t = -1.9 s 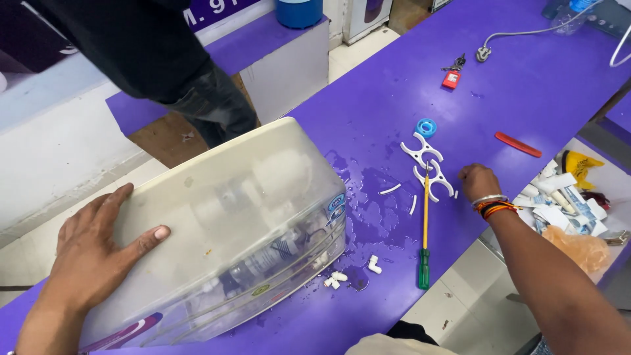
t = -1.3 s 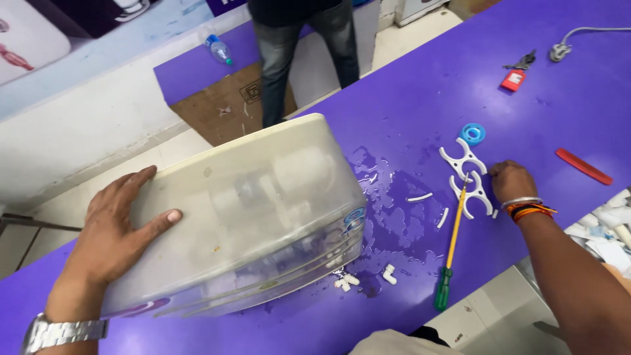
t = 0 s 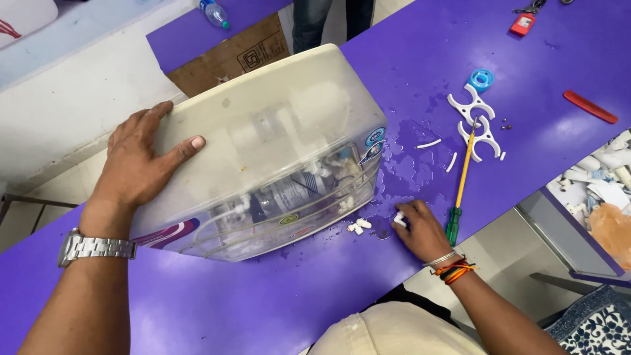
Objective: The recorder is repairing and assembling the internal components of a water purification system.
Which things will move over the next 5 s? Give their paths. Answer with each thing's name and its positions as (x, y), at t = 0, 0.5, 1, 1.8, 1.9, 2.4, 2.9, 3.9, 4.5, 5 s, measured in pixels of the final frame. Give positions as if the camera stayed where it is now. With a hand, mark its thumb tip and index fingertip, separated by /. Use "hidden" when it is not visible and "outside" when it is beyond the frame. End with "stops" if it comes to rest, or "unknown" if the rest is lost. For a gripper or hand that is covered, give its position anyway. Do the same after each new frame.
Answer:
water purifier with translucent cover: (258, 158) (250, 164) (258, 174) (274, 171) (268, 171) (271, 165) (275, 155) (275, 150) (271, 154) (271, 153)
small metal screw: hidden (499, 132) hidden hidden hidden (374, 150) (365, 136) (366, 131) hidden hidden
left hand: (202, 146)/(167, 107) (193, 150)/(160, 112) (195, 162)/(162, 122) (233, 177)/(171, 145) (219, 175)/(174, 144) (196, 165)/(174, 135) (318, 181)/(275, 152) (342, 195)/(288, 154) (352, 215)/(310, 167) (353, 215)/(310, 167)
right hand: (398, 222)/(400, 204) (499, 136)/(505, 126) (479, 107)/(478, 107) (364, 100)/(360, 99) (371, 108)/(366, 110) (385, 150)/(380, 146) (378, 137)/(372, 130) (373, 133)/(370, 126) (373, 131)/(369, 127) (374, 122)/(371, 133)

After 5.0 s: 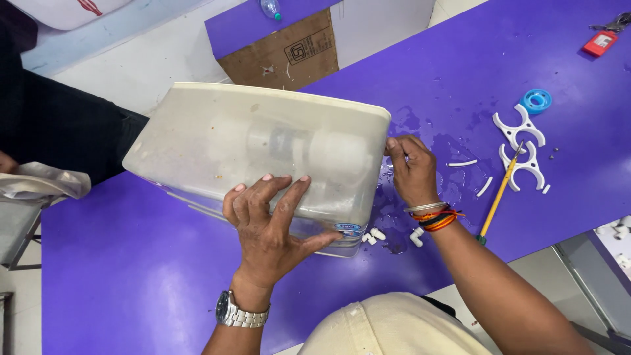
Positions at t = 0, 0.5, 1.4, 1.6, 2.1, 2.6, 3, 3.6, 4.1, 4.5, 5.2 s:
small metal screw: hidden hidden hidden (385, 148) (383, 143) (374, 188) (367, 220) hidden hidden hidden (367, 223)
right hand: (390, 139)/(387, 149) (389, 138)/(387, 157) (385, 152)/(387, 147) (389, 149)/(385, 149) (391, 145)/(387, 147) (387, 204)/(383, 195) (372, 225)/(370, 220) (372, 221)/(370, 226) (373, 225)/(372, 221) (371, 225)/(370, 225) (370, 221)/(371, 233)

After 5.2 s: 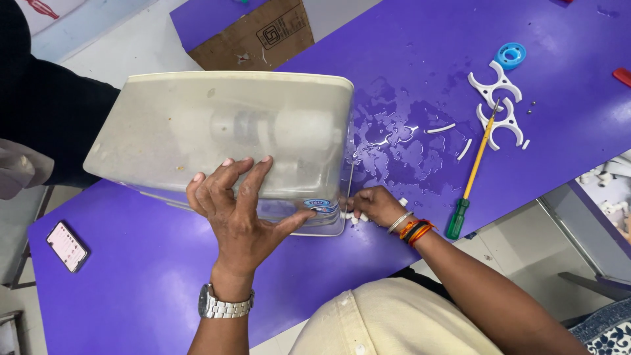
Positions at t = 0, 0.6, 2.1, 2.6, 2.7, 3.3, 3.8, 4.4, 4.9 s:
water purifier with translucent cover: (229, 146) (231, 145) (243, 148) (249, 150) (251, 151) (253, 150) (255, 151) (254, 150) (249, 153)
right hand: (350, 200)/(353, 213) (354, 208)/(354, 204) (352, 211)/(352, 205) (356, 209)/(354, 206) (356, 211)/(355, 207) (359, 210)/(355, 209) (361, 208)/(357, 213) (360, 213)/(361, 215) (437, 203)/(462, 188)

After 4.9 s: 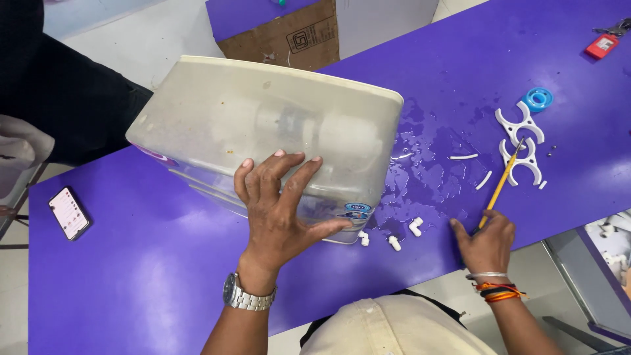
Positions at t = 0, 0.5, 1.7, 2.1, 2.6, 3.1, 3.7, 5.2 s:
yellow screwdriver with green handle: (492, 202) (538, 206) outside outside outside outside (508, 287) (508, 280)
left hand: (354, 223)/(317, 161) (415, 259)/(407, 232) (396, 341)/outside (418, 345)/outside (444, 346)/(416, 344) (493, 324)/(470, 306) (398, 231)/(397, 228) (417, 233)/(419, 240)
right hand: (451, 222)/(479, 211) (507, 243)/(514, 222) (463, 308)/(449, 285) (485, 320)/(467, 303) (495, 328)/(475, 309) (514, 334)/(496, 305) (517, 292)/(509, 277) (540, 271)/(529, 277)

